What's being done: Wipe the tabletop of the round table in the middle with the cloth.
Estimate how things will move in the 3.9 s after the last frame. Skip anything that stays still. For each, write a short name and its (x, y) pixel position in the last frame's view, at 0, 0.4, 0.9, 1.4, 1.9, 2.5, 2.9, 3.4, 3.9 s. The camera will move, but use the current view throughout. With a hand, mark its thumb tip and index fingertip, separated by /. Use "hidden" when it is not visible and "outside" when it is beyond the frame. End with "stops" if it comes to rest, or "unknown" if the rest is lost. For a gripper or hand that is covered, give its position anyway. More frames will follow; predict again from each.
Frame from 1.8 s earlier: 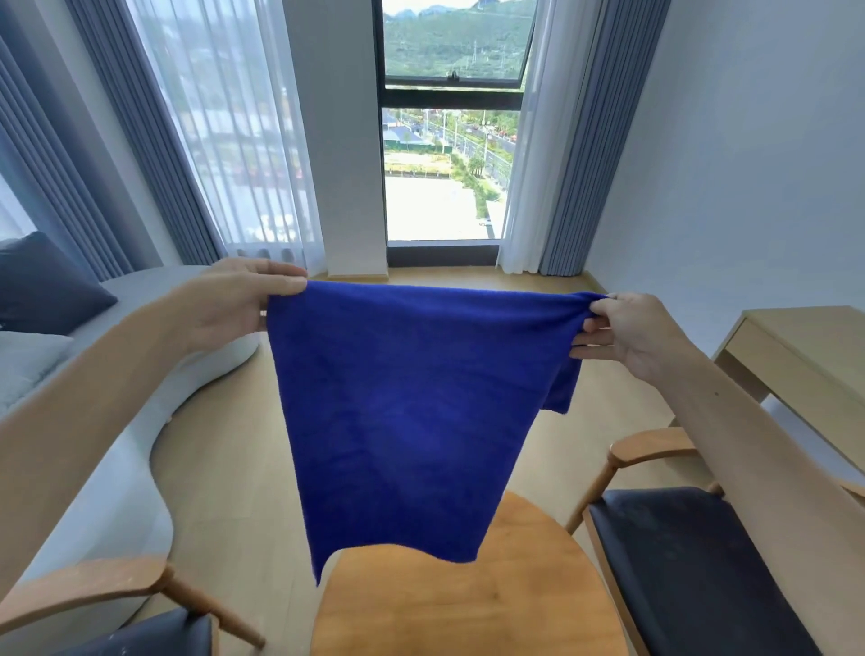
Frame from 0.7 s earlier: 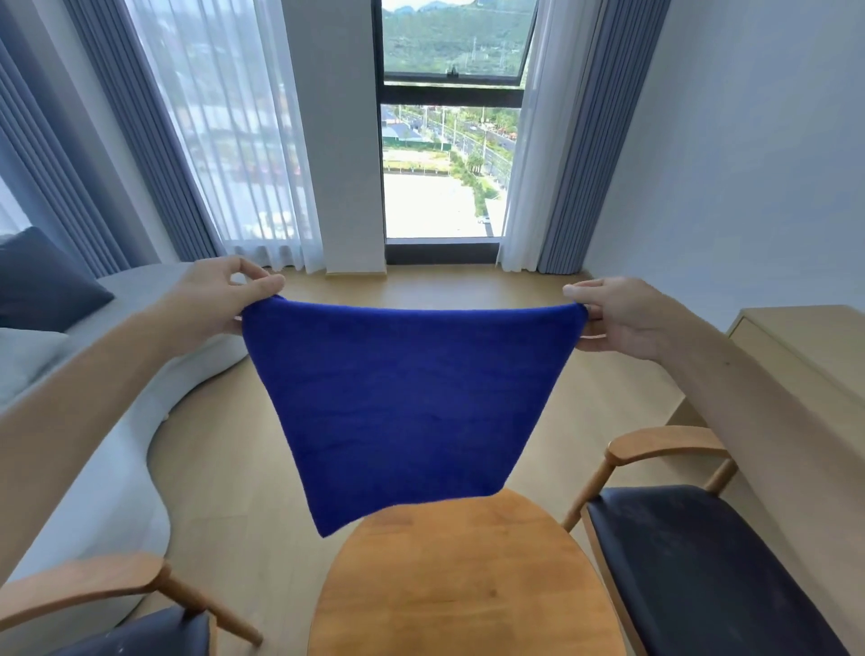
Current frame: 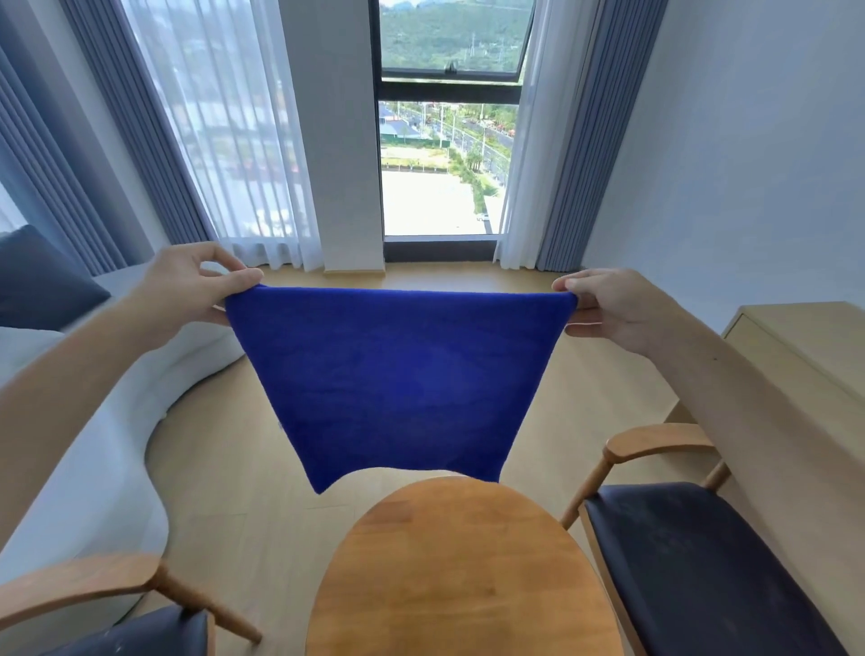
blue cloth: (403, 376) (397, 390) (409, 383) (404, 403) (431, 475) (446, 416) (469, 434) (476, 405) (487, 426)
left hand: (260, 273)/(249, 276) (250, 269)/(247, 285) (265, 309)/(265, 313) (273, 315)/(274, 328) (422, 359)/(430, 375) (386, 370)/(396, 353) (427, 417)/(422, 409) (437, 407)/(435, 389) (444, 421)/(437, 410)
right hand: (561, 291)/(551, 292) (552, 306)/(543, 297) (565, 298)/(553, 300) (550, 316)/(549, 320) (438, 360)/(428, 362) (477, 331)/(463, 325) (494, 327)/(479, 318) (513, 320)/(498, 310) (521, 321)/(507, 309)

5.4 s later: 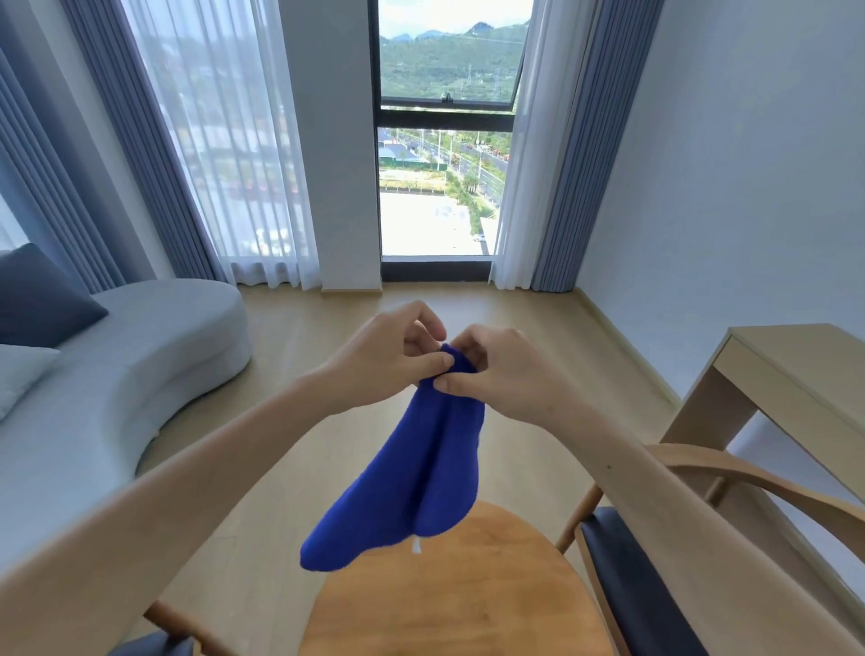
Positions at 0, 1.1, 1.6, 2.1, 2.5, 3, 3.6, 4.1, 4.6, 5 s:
blue cloth: (412, 473) (446, 436) (416, 451) (405, 449) (402, 457) (423, 430) (420, 437) (375, 441) (204, 544) outside
left hand: (447, 356)/(442, 341) (382, 401)/(392, 410) (381, 382)/(388, 381) (383, 382)/(384, 380) (384, 387)/(385, 392) (372, 402)/(334, 393) (364, 397)/(362, 402) (358, 398)/(368, 419) (216, 512)/(215, 447) outside
right hand: (434, 377)/(444, 358) (529, 383)/(515, 375) (501, 444)/(500, 448) (476, 475)/(474, 472) (462, 473)/(450, 475) (494, 403)/(479, 409) (470, 388)/(451, 388) (357, 424)/(368, 399) (224, 505)/(227, 433) outside

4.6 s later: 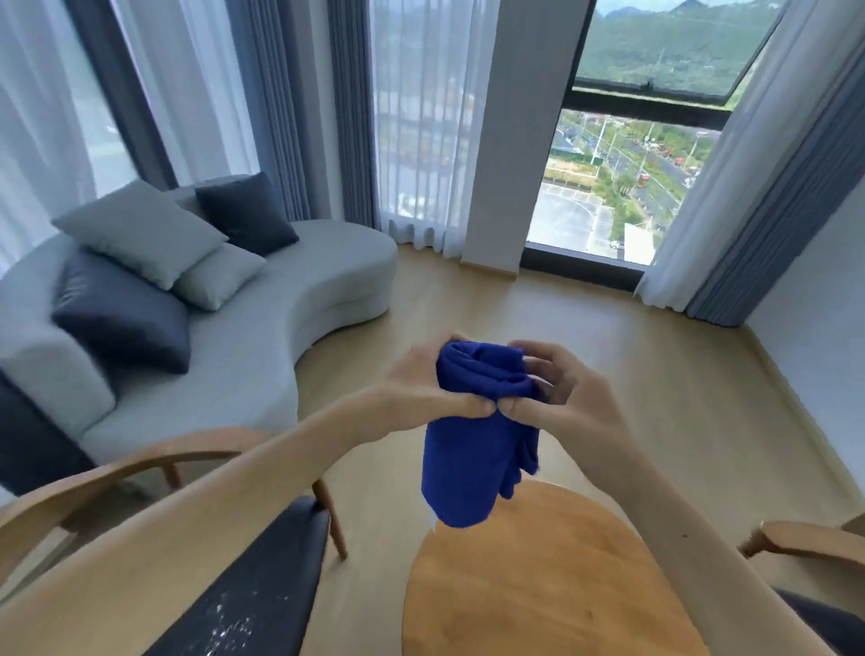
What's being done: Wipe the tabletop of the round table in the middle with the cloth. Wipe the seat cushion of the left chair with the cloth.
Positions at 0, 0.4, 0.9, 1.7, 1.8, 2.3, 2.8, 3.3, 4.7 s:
blue cloth: (476, 430) (282, 595) outside (126, 578) (158, 565) (242, 505) (233, 535) (187, 529) (170, 642)
left hand: (496, 408)/(486, 358) (283, 544)/(265, 484) outside (26, 522)/(51, 486) (56, 510)/(81, 475) (104, 481)/(139, 453) stops
right hand: (499, 405)/(508, 350) (273, 620)/(264, 537) outside (132, 595)/(132, 557) (164, 578)/(164, 546) (241, 518)/(240, 495) (232, 560)/(227, 534) (207, 531)/(196, 509) (202, 629)/(178, 618)

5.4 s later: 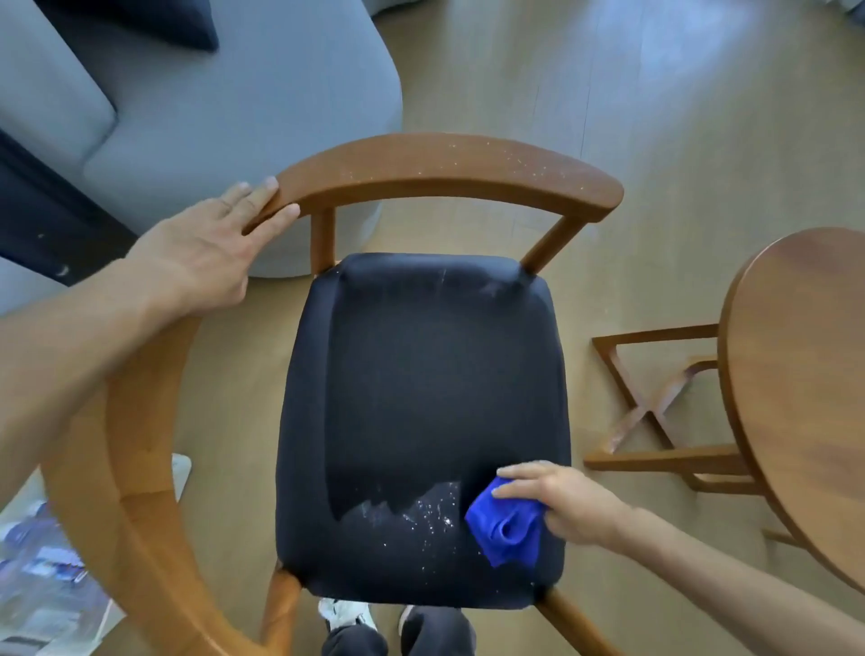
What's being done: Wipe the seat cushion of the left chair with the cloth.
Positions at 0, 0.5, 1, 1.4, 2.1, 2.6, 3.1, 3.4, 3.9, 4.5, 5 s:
blue cloth: (510, 521) (448, 553) (358, 463) (543, 554) (356, 413) (435, 340) (436, 361) (463, 496) (462, 493) (487, 432) (420, 285)
left hand: (247, 252)/(290, 192) (196, 344)/(211, 275) (192, 395)/(191, 320) (189, 400)/(184, 320) (188, 401)/(187, 322) (189, 403)/(188, 325) (185, 400)/(182, 322) (189, 404)/(185, 328) (231, 396)/(233, 320) (374, 425)/(364, 350) (374, 432)/(364, 352)
right hand: (536, 497)/(487, 481) (468, 566)/(416, 532) (373, 483)/(330, 463) (557, 576)/(530, 586) (363, 437)/(333, 407) (444, 367)/(420, 330) (461, 377)/(438, 349) (473, 572)/(455, 515) (482, 561)/(442, 500) (474, 455)/(470, 410) (405, 286)/(416, 252)

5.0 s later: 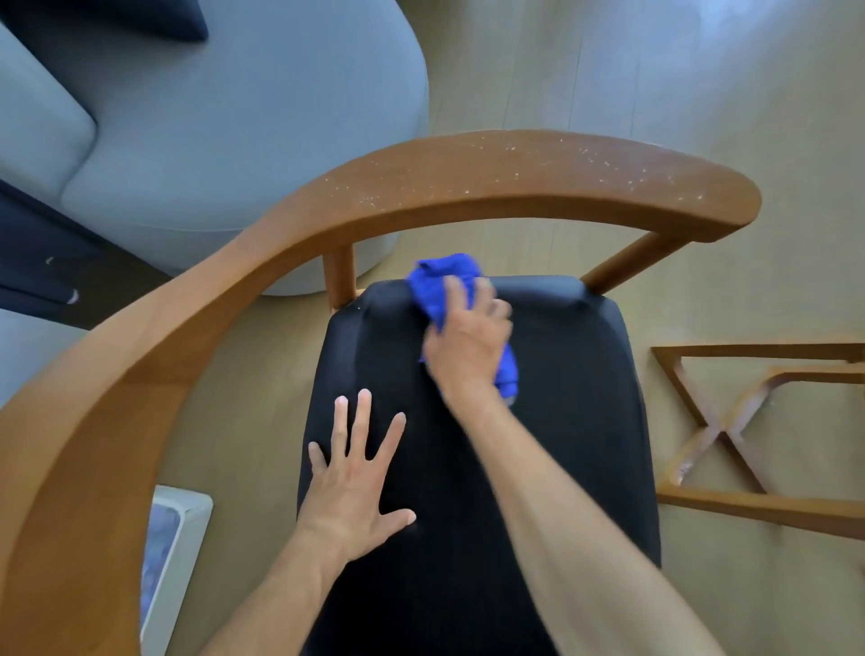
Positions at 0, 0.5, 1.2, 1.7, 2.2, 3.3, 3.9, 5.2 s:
blue cloth: (462, 322) (635, 374) (496, 312) (530, 355) (529, 363) (552, 364) (401, 338) (693, 424)
left hand: (412, 511)/(396, 413) (415, 511)/(396, 415) (409, 510)/(393, 414) (410, 509)/(393, 414) (410, 510)/(393, 413) (411, 510)/(394, 413) (410, 510)/(391, 414) (405, 517)/(369, 422)
right hand: (443, 324)/(455, 280) (624, 366)/(645, 343) (496, 290)/(487, 257) (475, 382)/(529, 315) (491, 378)/(531, 314) (502, 358)/(569, 314) (370, 336)/(381, 291) (684, 418)/(704, 392)

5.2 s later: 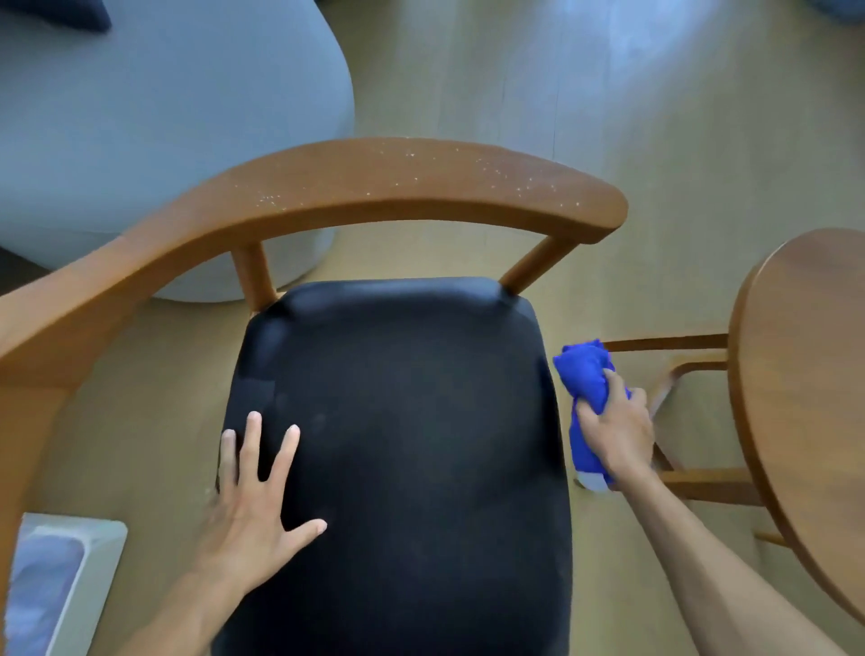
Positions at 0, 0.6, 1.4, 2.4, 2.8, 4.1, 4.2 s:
blue cloth: (595, 408) (343, 385) (341, 430) (483, 391) (397, 413) (519, 422) (522, 416)
left hand: (327, 517)/(289, 423) (318, 538)/(269, 456) (218, 526)/(221, 498) (244, 500)/(235, 464) (240, 503)/(240, 463) (330, 512)/(292, 447) (337, 521)/(313, 449)
right hand: (587, 403)/(604, 379) (355, 402)/(339, 364) (354, 448)/(329, 407) (462, 372)/(480, 336) (359, 443)/(399, 385) (534, 426)/(519, 390) (538, 414)/(525, 377)

